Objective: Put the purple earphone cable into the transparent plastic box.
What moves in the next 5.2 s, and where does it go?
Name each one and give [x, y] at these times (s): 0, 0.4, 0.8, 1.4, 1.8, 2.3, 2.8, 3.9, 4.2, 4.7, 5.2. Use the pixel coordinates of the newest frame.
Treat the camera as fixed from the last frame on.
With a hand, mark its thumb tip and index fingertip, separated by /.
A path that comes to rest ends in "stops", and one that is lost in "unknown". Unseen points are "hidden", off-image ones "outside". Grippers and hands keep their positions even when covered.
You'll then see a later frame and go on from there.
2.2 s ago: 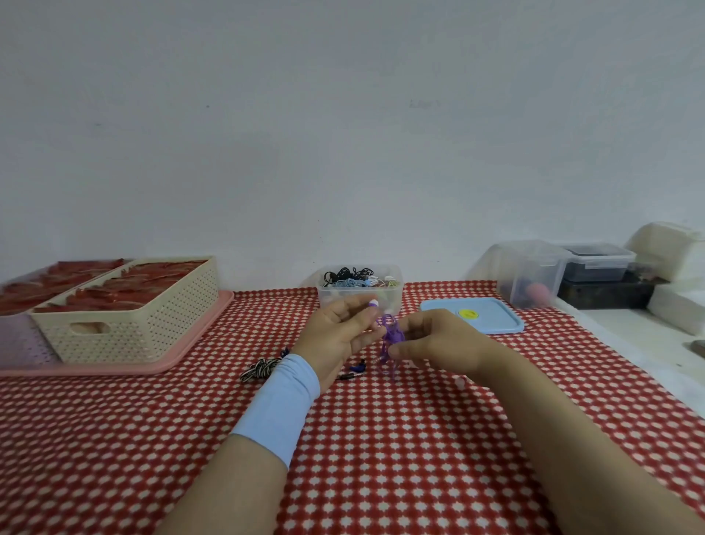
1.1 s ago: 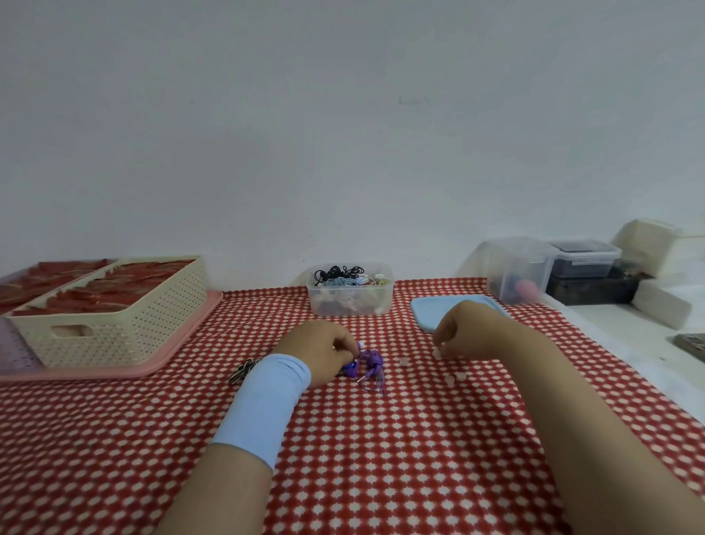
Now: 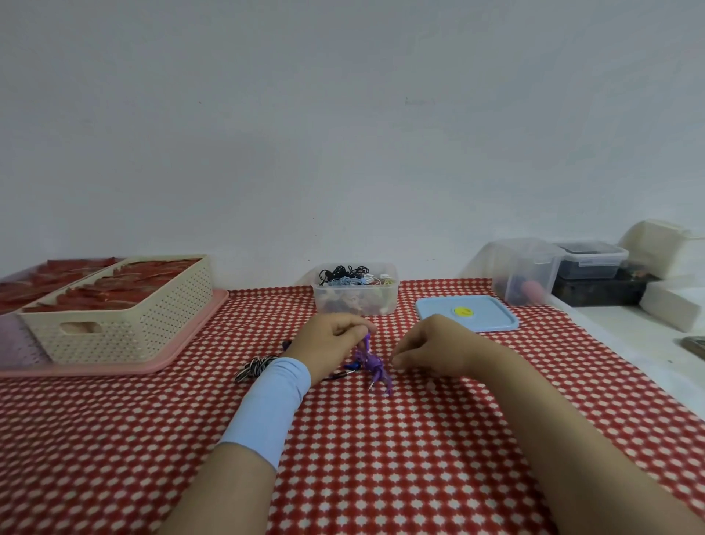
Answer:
purple earphone cable: [373, 365] [381, 358] [387, 361] [389, 362] [394, 363] [393, 364] [395, 368] [400, 365] [401, 365] [403, 367] [403, 372]
small translucent ear tip: hidden hidden hidden [384, 312] [386, 322] [387, 329] [390, 335] [386, 325] [386, 325] [389, 333] [388, 343]
left hand: [364, 323]/[377, 324] [366, 300]/[377, 309] [366, 308]/[383, 310] [373, 321]/[380, 316] [380, 330]/[391, 322] [381, 335]/[391, 331] [385, 342]/[394, 337] [375, 320]/[384, 331] [378, 323]/[387, 332] [383, 339]/[395, 331] [383, 348]/[394, 343]
right hand: [389, 359]/[390, 362] [395, 367]/[391, 364] [403, 344]/[402, 346] [393, 321]/[388, 315] [391, 322]/[379, 322] [386, 330]/[377, 328] [390, 336]/[381, 338] [388, 335]/[379, 324] [387, 330]/[380, 323] [390, 332]/[381, 329] [387, 339]/[380, 341]

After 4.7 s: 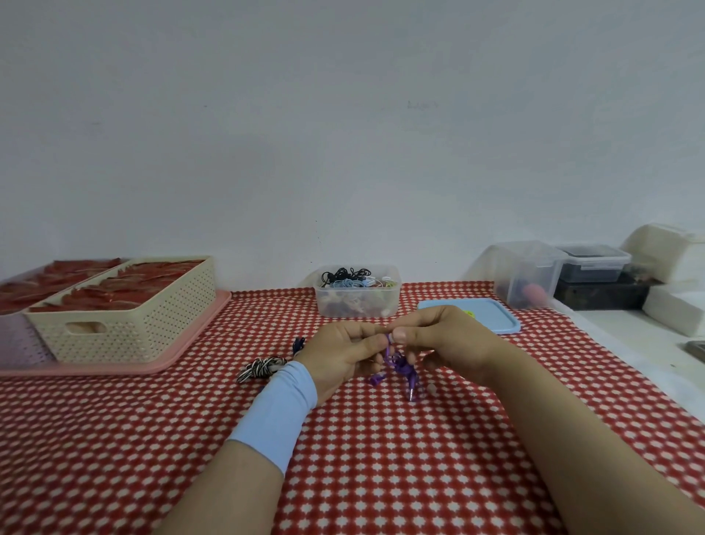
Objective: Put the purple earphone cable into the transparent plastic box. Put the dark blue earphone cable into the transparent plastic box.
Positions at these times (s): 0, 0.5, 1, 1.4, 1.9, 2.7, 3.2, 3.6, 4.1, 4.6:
purple earphone cable: [404, 370] [404, 374] [403, 366] [387, 358] [385, 336] [366, 247] [362, 280] [363, 285] [362, 280] [371, 285]
dark blue earphone cable: [298, 346] [298, 346] [298, 346] [298, 346] [298, 346] [298, 346] [298, 346] [298, 346] [298, 346] [297, 371]
small translucent ear tip: [390, 335] [389, 345] [389, 321] [373, 313] [365, 312] hidden hidden hidden hidden hidden
left hand: [385, 341]/[396, 333] [384, 350]/[396, 345] [383, 328]/[391, 326] [375, 327]/[381, 304] [370, 323]/[370, 310] [356, 251]/[351, 252] [350, 265]/[354, 267] [359, 274]/[361, 270] [342, 276]/[350, 264] [303, 344]/[300, 354]
right hand: [391, 334]/[382, 331] [388, 341]/[381, 343] [392, 321]/[384, 316] [386, 367]/[381, 356] [388, 347]/[384, 337] [374, 249]/[369, 244] [378, 265]/[367, 266] [369, 283]/[369, 284] [361, 267]/[352, 272] [292, 373]/[310, 365]

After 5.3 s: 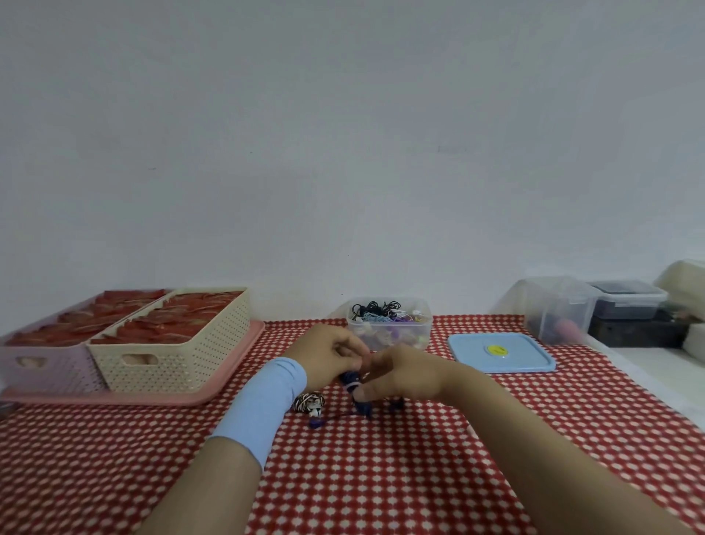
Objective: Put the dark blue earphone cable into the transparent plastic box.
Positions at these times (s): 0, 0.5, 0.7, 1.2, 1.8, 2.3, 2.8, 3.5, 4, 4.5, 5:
dark blue earphone cable: [356, 392] [398, 354] [398, 342] [380, 393] [390, 421] [399, 386] [407, 393] [409, 401] [412, 407] [410, 407] [406, 407]
small translucent ear tip: [447, 400] [447, 400] [447, 400] hidden hidden [423, 357] [423, 358] [424, 366] [426, 362] [425, 363] [421, 359]
left hand: [359, 363]/[370, 354] [389, 337]/[394, 332] [386, 331]/[392, 327] [386, 352]/[393, 352] [413, 377]/[418, 373] [399, 353]/[413, 350] [412, 363]/[425, 355] [416, 369]/[429, 363] [419, 367]/[433, 359] [419, 368]/[430, 360] [415, 364]/[424, 363]
right hand: [353, 391]/[352, 380] [399, 335]/[391, 358] [414, 334]/[402, 353] [441, 396]/[432, 389] [430, 370]/[427, 374] [426, 360]/[415, 361] [427, 360]/[416, 358] [425, 367]/[416, 364] [428, 365]/[419, 364] [427, 365]/[420, 365] [427, 359]/[420, 353]

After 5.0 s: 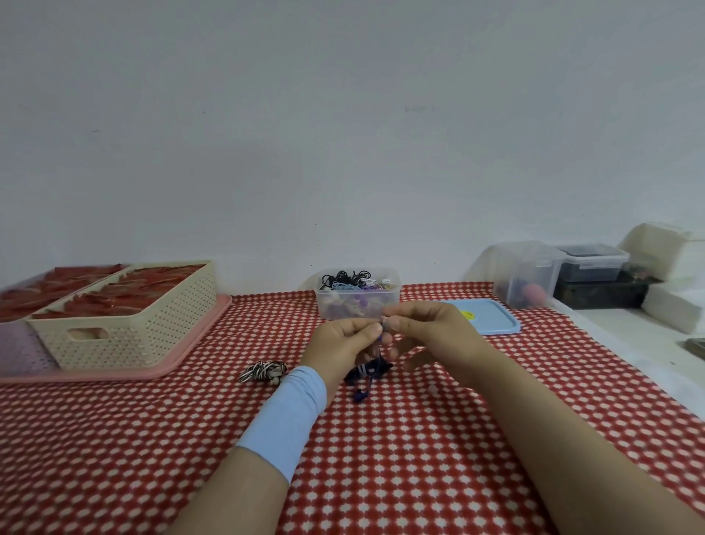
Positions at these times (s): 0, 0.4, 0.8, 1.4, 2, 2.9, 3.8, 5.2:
dark blue earphone cable: [368, 371] [366, 375] [368, 374] [368, 371] [368, 371] [369, 372] [368, 371] [384, 355]
small translucent ear tip: [383, 322] [386, 334] [386, 336] [387, 339] [384, 335] [389, 335] hidden hidden
small translucent ear tip: [432, 389] [432, 389] [432, 389] [432, 389] [432, 389] [432, 389] [432, 389] [387, 318]
right hand: [387, 321]/[381, 316] [388, 338]/[386, 330] [386, 335]/[380, 330] [389, 337]/[380, 340] [387, 333]/[379, 333] [392, 336]/[380, 337] [392, 336]/[387, 335] [387, 321]/[386, 331]

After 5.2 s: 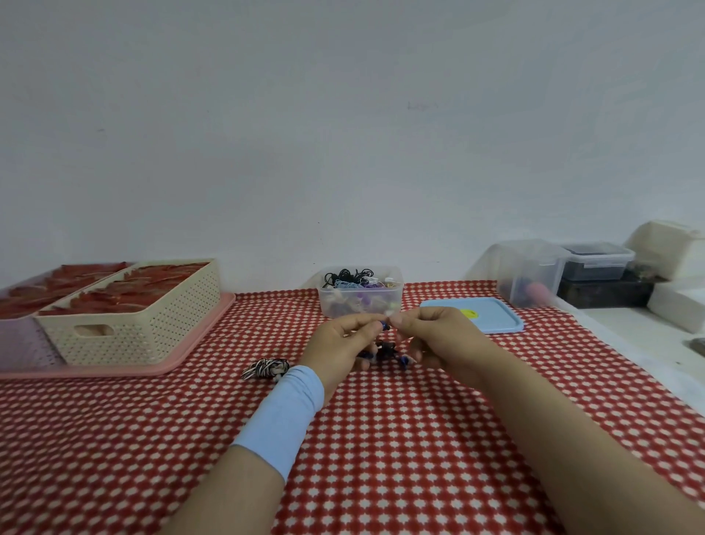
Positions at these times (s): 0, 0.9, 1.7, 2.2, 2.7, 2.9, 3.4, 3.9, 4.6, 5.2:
dark blue earphone cable: [386, 353] [385, 361] [387, 361] [387, 366] [390, 364] [391, 366] [380, 374] stops
small translucent ear tip: [389, 315] [385, 321] [384, 327] [387, 330] [388, 328] [390, 336] [389, 323] [389, 324] [389, 327] [390, 339]
left hand: [379, 323]/[391, 318] [374, 322]/[387, 320] [377, 332]/[389, 330] [381, 334]/[390, 330] [381, 330]/[392, 331] [384, 338]/[394, 338] [382, 322]/[392, 327] [384, 330]/[392, 335] [383, 331]/[389, 331] [386, 341]/[392, 346]
right hand: [389, 319]/[388, 329] [388, 324]/[379, 324] [387, 327]/[380, 329] [389, 329]/[381, 331] [391, 329]/[383, 326] [392, 337]/[381, 337] [395, 322]/[383, 316] [390, 332]/[385, 324] [392, 323]/[381, 328] [392, 341]/[383, 346]

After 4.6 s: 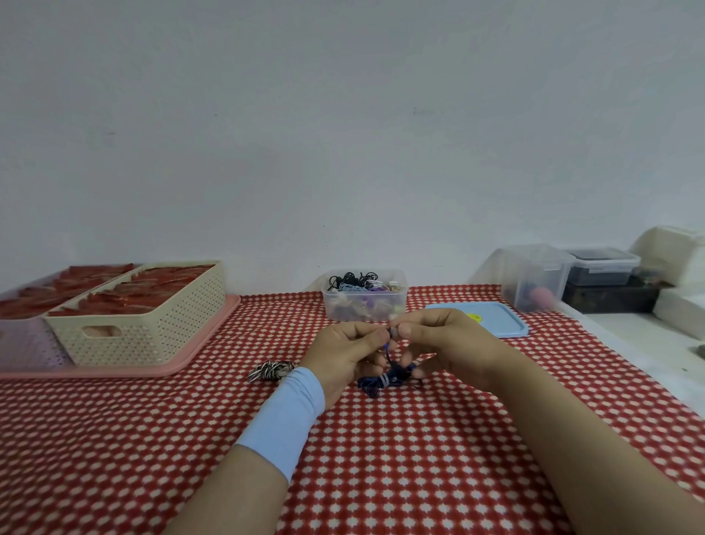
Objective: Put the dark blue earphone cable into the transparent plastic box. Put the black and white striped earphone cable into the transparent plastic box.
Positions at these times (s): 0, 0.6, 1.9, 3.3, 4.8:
dark blue earphone cable: [386, 378] [386, 380] [389, 381] [390, 380] [374, 276]
left hand: [388, 335]/[394, 335] [392, 345]/[398, 350] [392, 331]/[397, 337] [399, 342]/[404, 329] [370, 281]/[372, 271]
right hand: [398, 327]/[387, 332] [398, 345]/[389, 350] [396, 335]/[390, 330] [411, 332]/[402, 333] [386, 291]/[379, 279]

